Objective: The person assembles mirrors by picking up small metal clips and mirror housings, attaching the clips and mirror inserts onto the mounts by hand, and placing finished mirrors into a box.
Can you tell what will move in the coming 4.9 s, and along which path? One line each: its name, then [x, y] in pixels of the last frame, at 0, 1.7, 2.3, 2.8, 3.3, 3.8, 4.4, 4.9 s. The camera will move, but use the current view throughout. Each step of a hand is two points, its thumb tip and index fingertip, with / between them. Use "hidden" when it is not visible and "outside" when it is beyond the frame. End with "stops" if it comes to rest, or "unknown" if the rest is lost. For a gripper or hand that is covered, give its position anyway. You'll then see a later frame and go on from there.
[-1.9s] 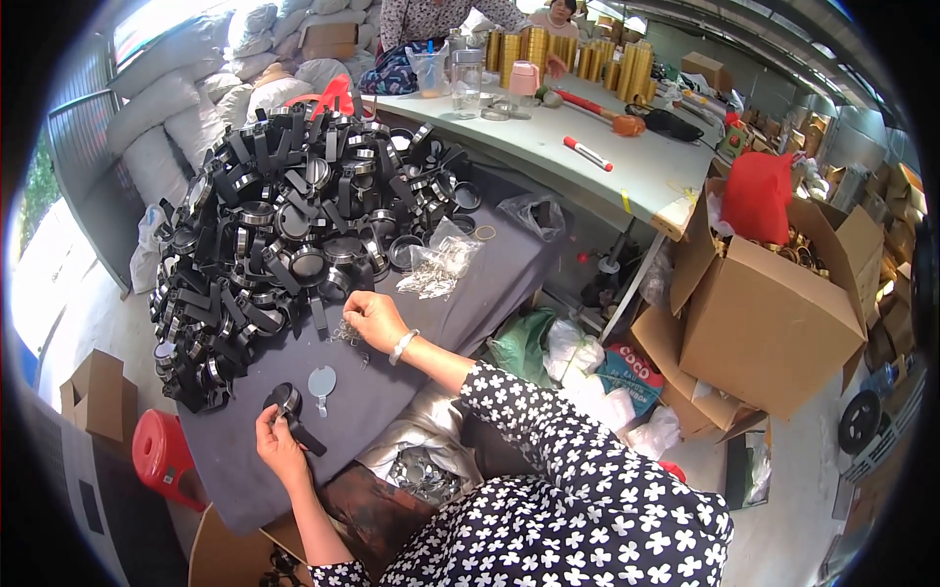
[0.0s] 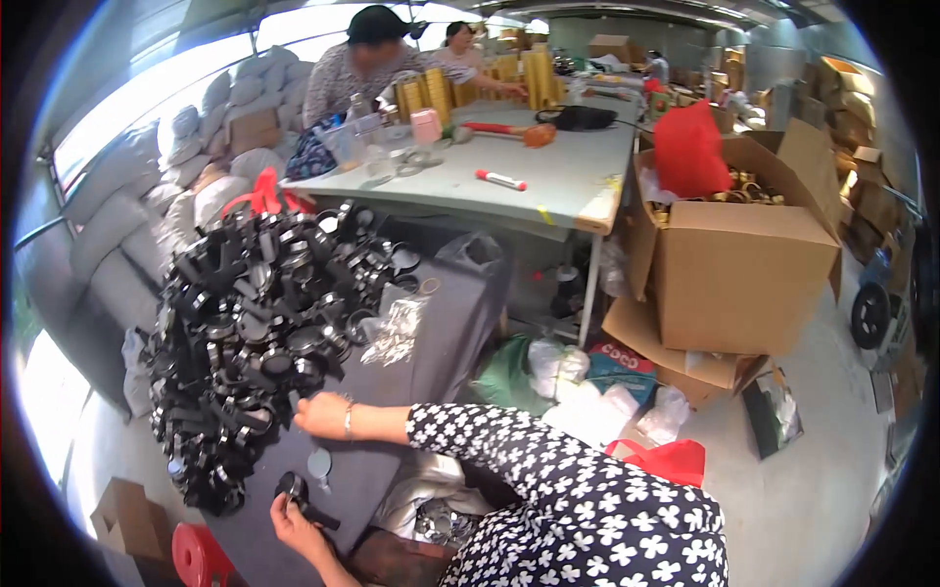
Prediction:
right hand: [309, 426]/[312, 419] [307, 487]/[301, 483] [304, 490]/[301, 488] [347, 406]/[344, 403] [368, 365]/[369, 363] [364, 368]/[364, 365] [365, 364]/[362, 361] [368, 351]/[370, 345]

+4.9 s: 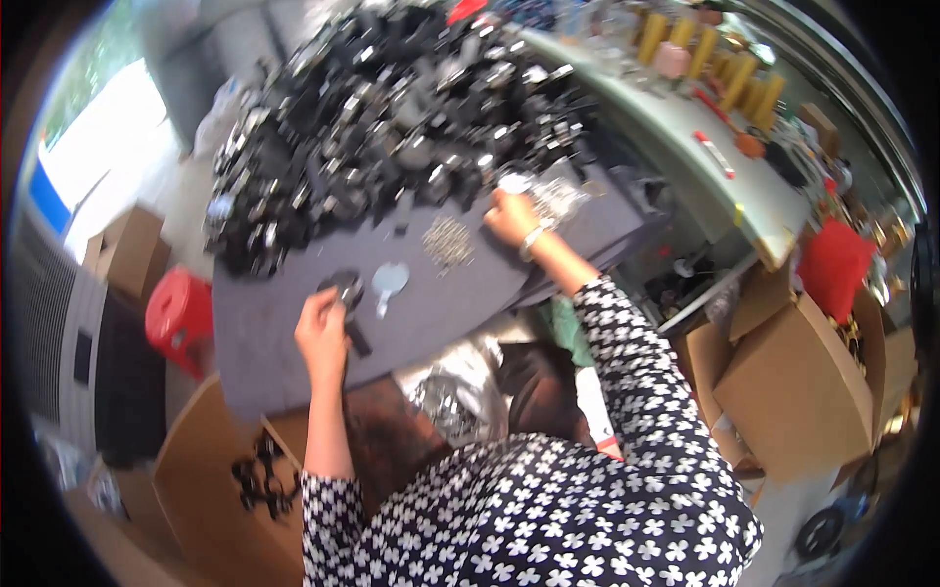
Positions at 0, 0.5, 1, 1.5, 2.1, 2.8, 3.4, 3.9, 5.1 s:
black round mirror housing with handle: [345, 296] [342, 297] [342, 296] [342, 295] [333, 302] [331, 306] [330, 324] [318, 332] [376, 574]
small metal pin: hidden [392, 267] [344, 298] [344, 299] hidden hidden hidden hidden hidden
left hand: [340, 304]/[337, 293] [341, 307]/[338, 295] [338, 305]/[334, 295] [338, 303]/[334, 293] [333, 303]/[329, 290] [320, 310]/[317, 301] [321, 318]/[319, 318] [328, 334]/[327, 327] [371, 562]/[368, 566]
right hand: [494, 210]/[498, 205] [405, 267]/[402, 266] [357, 300]/[353, 297] [356, 297]/[352, 291] [343, 292]/[340, 279] [337, 308]/[348, 272] [355, 315]/[344, 303] [341, 326]/[340, 312] [445, 263]/[451, 258]

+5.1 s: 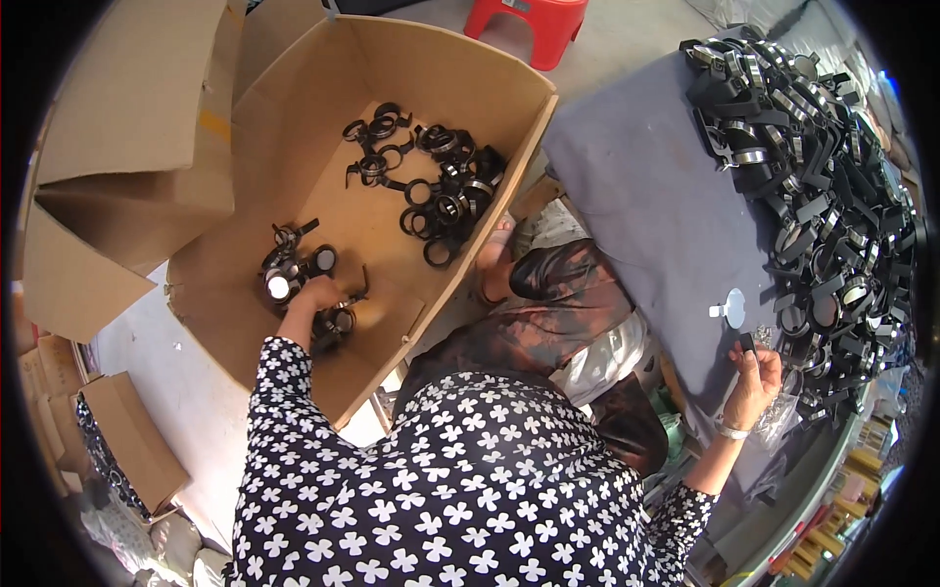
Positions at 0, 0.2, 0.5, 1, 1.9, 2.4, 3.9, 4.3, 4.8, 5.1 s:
black round mirror housing with handle: [339, 314] [360, 298] [360, 298] [360, 298] hidden hidden hidden hidden hidden hidden
black round mirror housing with handle: hidden hidden hidden [398, 165] [713, 259] [709, 230] [711, 257] [713, 258] stops
round mirror insert with metal tab: [734, 307] [734, 307] [734, 307] [734, 307] [734, 307] [734, 307] [729, 259] [731, 254] stops
flat black strip tool: [746, 342] [763, 359] [756, 410] [741, 395] hidden hidden hidden hidden hidden hidden
left hand: [345, 296]/[337, 291] [401, 251]/[400, 248] [422, 231]/[418, 221] [398, 161]/[396, 150] [717, 263]/[731, 241] [697, 248]/[710, 209] [706, 279]/[724, 223] [706, 277]/[723, 242] [706, 279]/[722, 253] [707, 271]/[721, 250]
right hand: [750, 350]/[752, 354] [767, 366]/[771, 367] [765, 406]/[766, 407] [763, 383]/[752, 384] [655, 328]/[664, 338] [700, 298]/[705, 292] [724, 278]/[733, 279] [719, 278]/[730, 280] [714, 281]/[725, 278] [722, 276]/[729, 273]

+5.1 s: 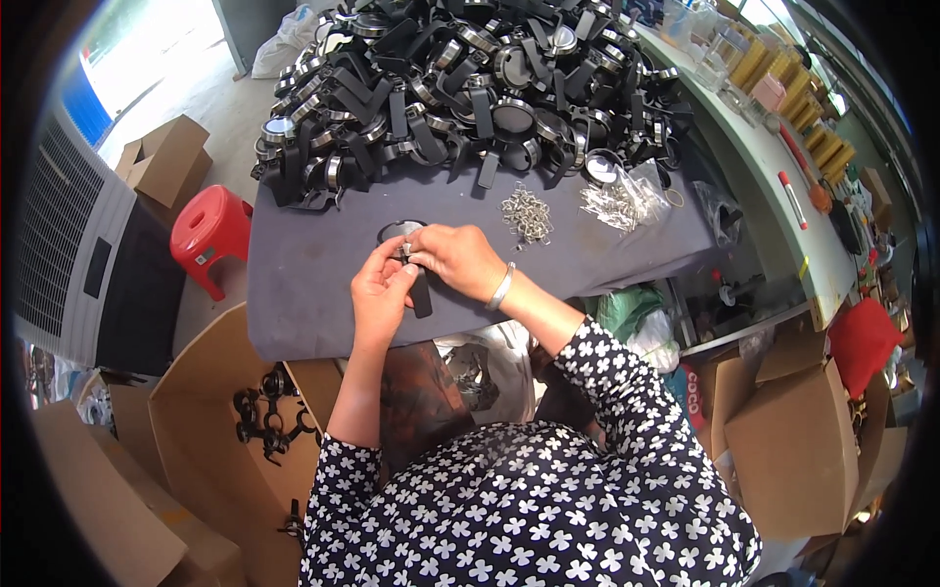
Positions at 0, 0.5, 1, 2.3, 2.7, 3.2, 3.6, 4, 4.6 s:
left hand: [413, 266]/[405, 239] [397, 253]/[398, 238] [398, 256]/[399, 240] [404, 251]/[408, 242] [403, 252]/[408, 245] [411, 255]/[411, 241] [404, 256]/[409, 240] stops
right hand: [422, 253]/[422, 244] [462, 247]/[459, 237] [454, 246]/[457, 240] [422, 256]/[400, 239] [418, 262]/[399, 237] [425, 256]/[411, 232] [432, 254]/[424, 238] [425, 262]/[414, 239] [413, 252]/[412, 226]

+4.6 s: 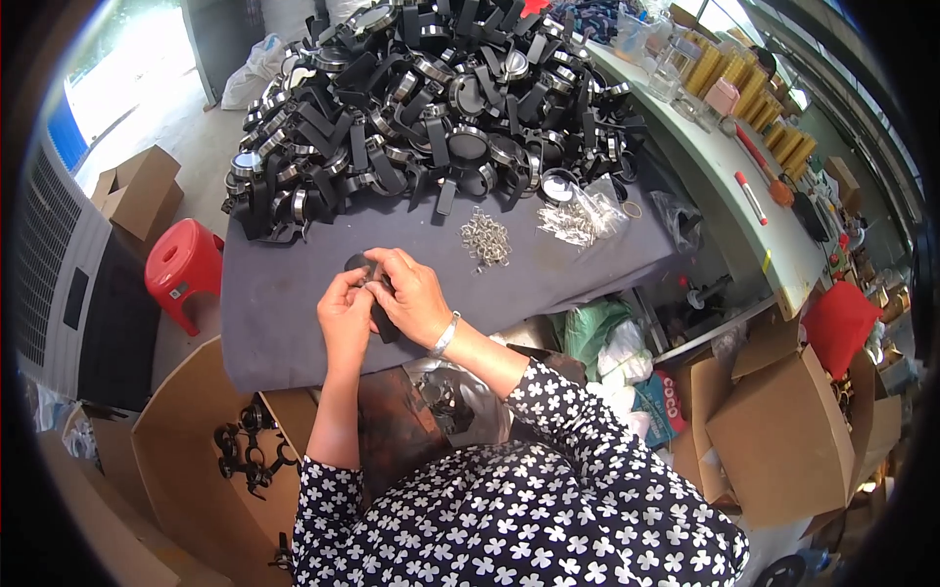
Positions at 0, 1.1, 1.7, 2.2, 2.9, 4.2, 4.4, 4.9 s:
small metal pin: hidden hidden hidden [468, 239] [372, 277] [371, 275] hidden hidden
right hand: [376, 282]/[373, 256] [505, 267]/[505, 266] [529, 236]/[534, 233] [489, 244]/[479, 236] [388, 277]/[383, 270] [377, 274]/[383, 261] [378, 283]/[392, 255] [386, 286]/[404, 254]

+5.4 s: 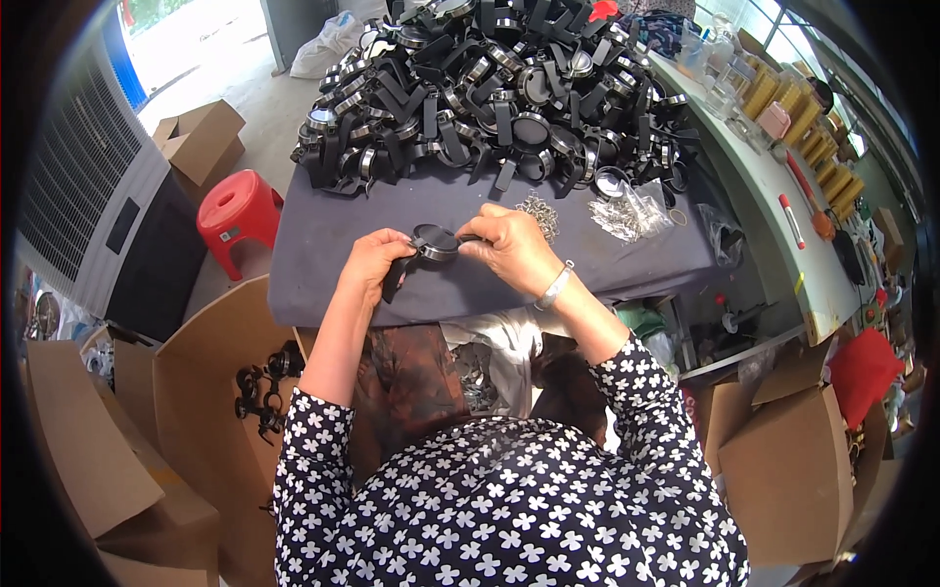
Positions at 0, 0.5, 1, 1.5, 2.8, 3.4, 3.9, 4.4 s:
black round mirror housing with handle: [426, 247] [410, 256] [408, 258] [411, 257] [411, 253] [364, 272] [332, 530] [340, 529]
round mirror insert with metal tab: [435, 238] hidden hidden hidden hidden [368, 267] hidden hidden
flat black strip tool: [468, 239] [422, 245] [416, 243] hidden hidden [398, 248] [467, 250] [555, 241]
left hand: [412, 246]/[407, 242] [408, 251]/[407, 249] [416, 260]/[408, 249] [401, 248]/[401, 251] [413, 262]/[405, 249] [355, 288]/[345, 276] [316, 506]/[320, 509] [367, 444]/[366, 437]
right hand: [469, 253]/[462, 235] [426, 255]/[430, 242] [424, 253]/[425, 238] [420, 261]/[425, 245] [418, 255]/[412, 242] [406, 252]/[408, 244] [472, 250]/[477, 247] [549, 238]/[552, 233]

